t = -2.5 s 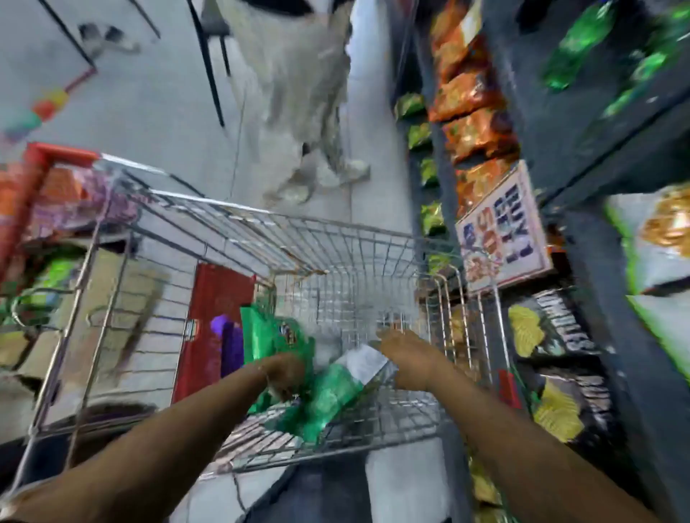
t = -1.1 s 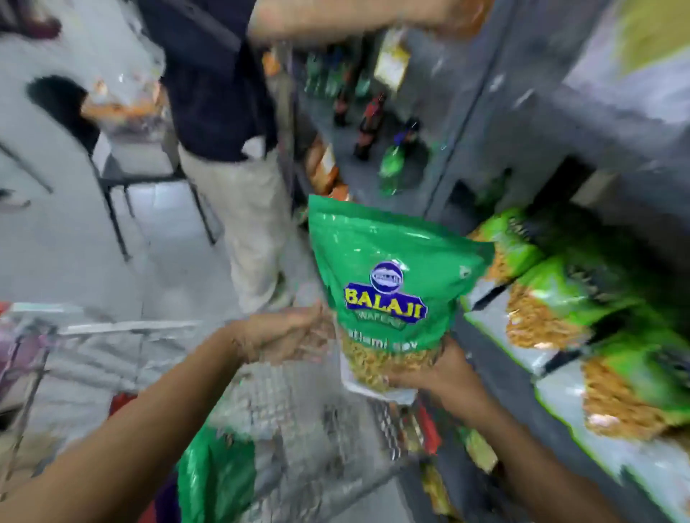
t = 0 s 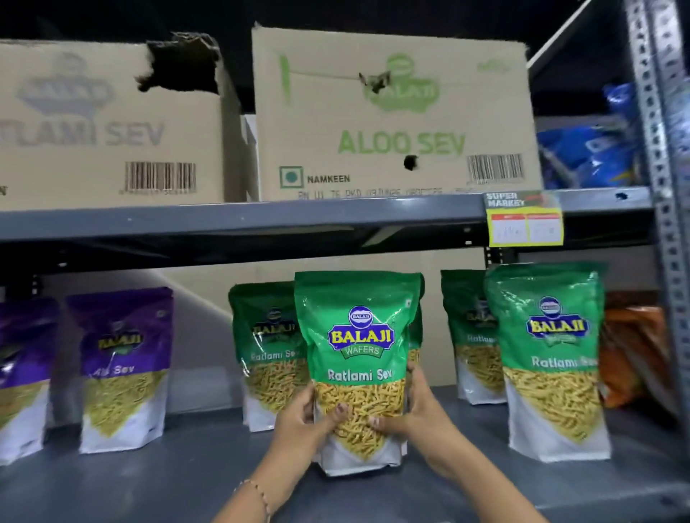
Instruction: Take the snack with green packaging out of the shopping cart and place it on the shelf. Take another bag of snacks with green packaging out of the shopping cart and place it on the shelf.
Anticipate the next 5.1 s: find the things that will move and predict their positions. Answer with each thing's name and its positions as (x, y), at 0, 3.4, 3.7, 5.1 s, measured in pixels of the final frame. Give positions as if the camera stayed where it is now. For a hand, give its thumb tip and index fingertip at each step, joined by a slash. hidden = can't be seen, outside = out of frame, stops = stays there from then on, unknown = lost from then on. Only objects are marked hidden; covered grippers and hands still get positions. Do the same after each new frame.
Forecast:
green Balaji Ratlami Sev pouch: (358, 369) hidden hidden (378, 363)

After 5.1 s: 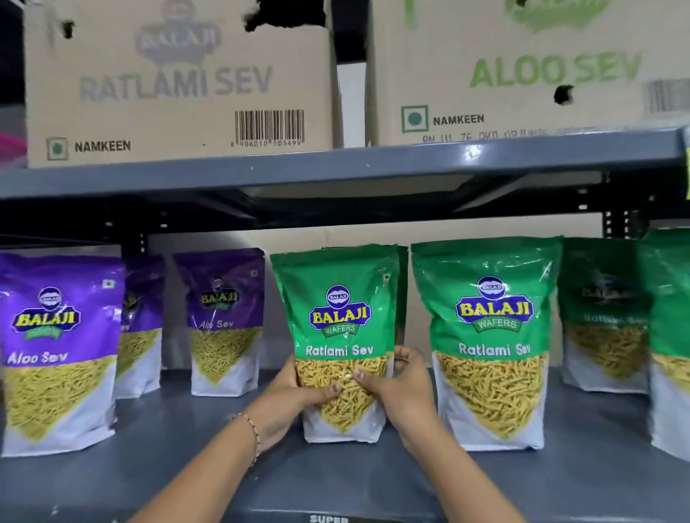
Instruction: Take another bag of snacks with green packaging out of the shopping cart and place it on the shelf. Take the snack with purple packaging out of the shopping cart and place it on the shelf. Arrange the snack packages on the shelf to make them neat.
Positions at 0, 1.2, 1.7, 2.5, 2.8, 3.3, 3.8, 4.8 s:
purple Balaji Aloo Sev pouch: hidden hidden hidden outside (79, 330) (170, 345) stops

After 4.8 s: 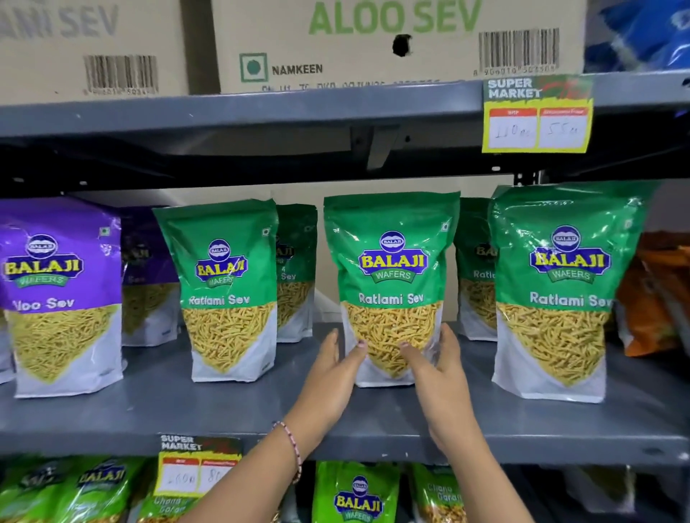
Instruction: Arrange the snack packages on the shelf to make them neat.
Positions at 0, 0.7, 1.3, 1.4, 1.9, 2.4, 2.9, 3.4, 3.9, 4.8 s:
green Balaji Ratlami Sev pouch: (391, 289) (424, 290) stops
green Balaji Ratlami Sev pouch: (224, 291) (234, 297) (246, 291) stops
purple Balaji Aloo Sev pouch: (56, 297) (56, 297) (56, 297) (56, 297) (56, 297) (54, 296) (93, 278) (97, 295) (88, 295) (94, 296)
left hand: (365, 338)/(339, 318) (201, 337)/(219, 331) (208, 339)/(226, 323) (210, 338)/(226, 323) (129, 333)/(127, 314) (27, 334)/(29, 327) (41, 298)/(66, 312) (47, 293)/(59, 292) (41, 289)/(42, 289) (56, 323)/(80, 322)
right hand: (404, 343)/(429, 315) (224, 357)/(269, 323) (255, 353)/(275, 320) (254, 355)/(269, 323) (264, 338)/(277, 309) (33, 383)/(72, 339) (126, 293)/(144, 284) (134, 230)/(131, 234) (132, 231)/(123, 218) (94, 307)/(128, 284)

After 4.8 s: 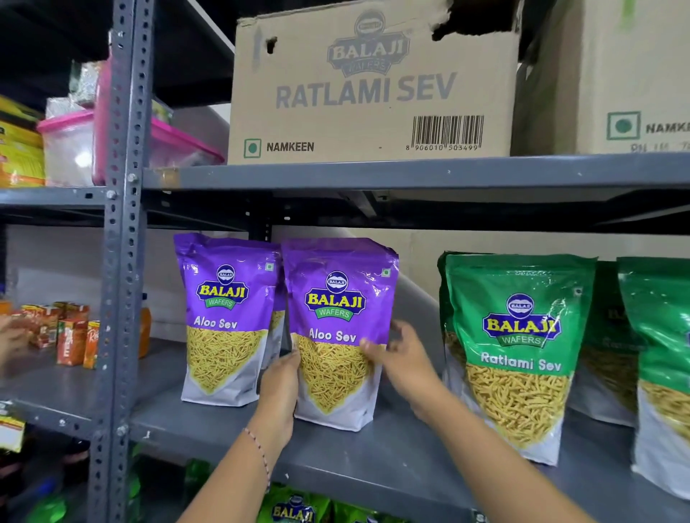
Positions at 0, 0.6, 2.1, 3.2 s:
green Balaji Ratlami Sev pouch: (661, 372) (661, 372) (661, 368) outside
left hand: (298, 352)/(306, 352) (303, 367)/(312, 370) outside/(655, 408) (505, 407)/(502, 399)
right hand: (362, 346)/(380, 325) (349, 399)/(364, 373) outside (554, 425)/(559, 411)

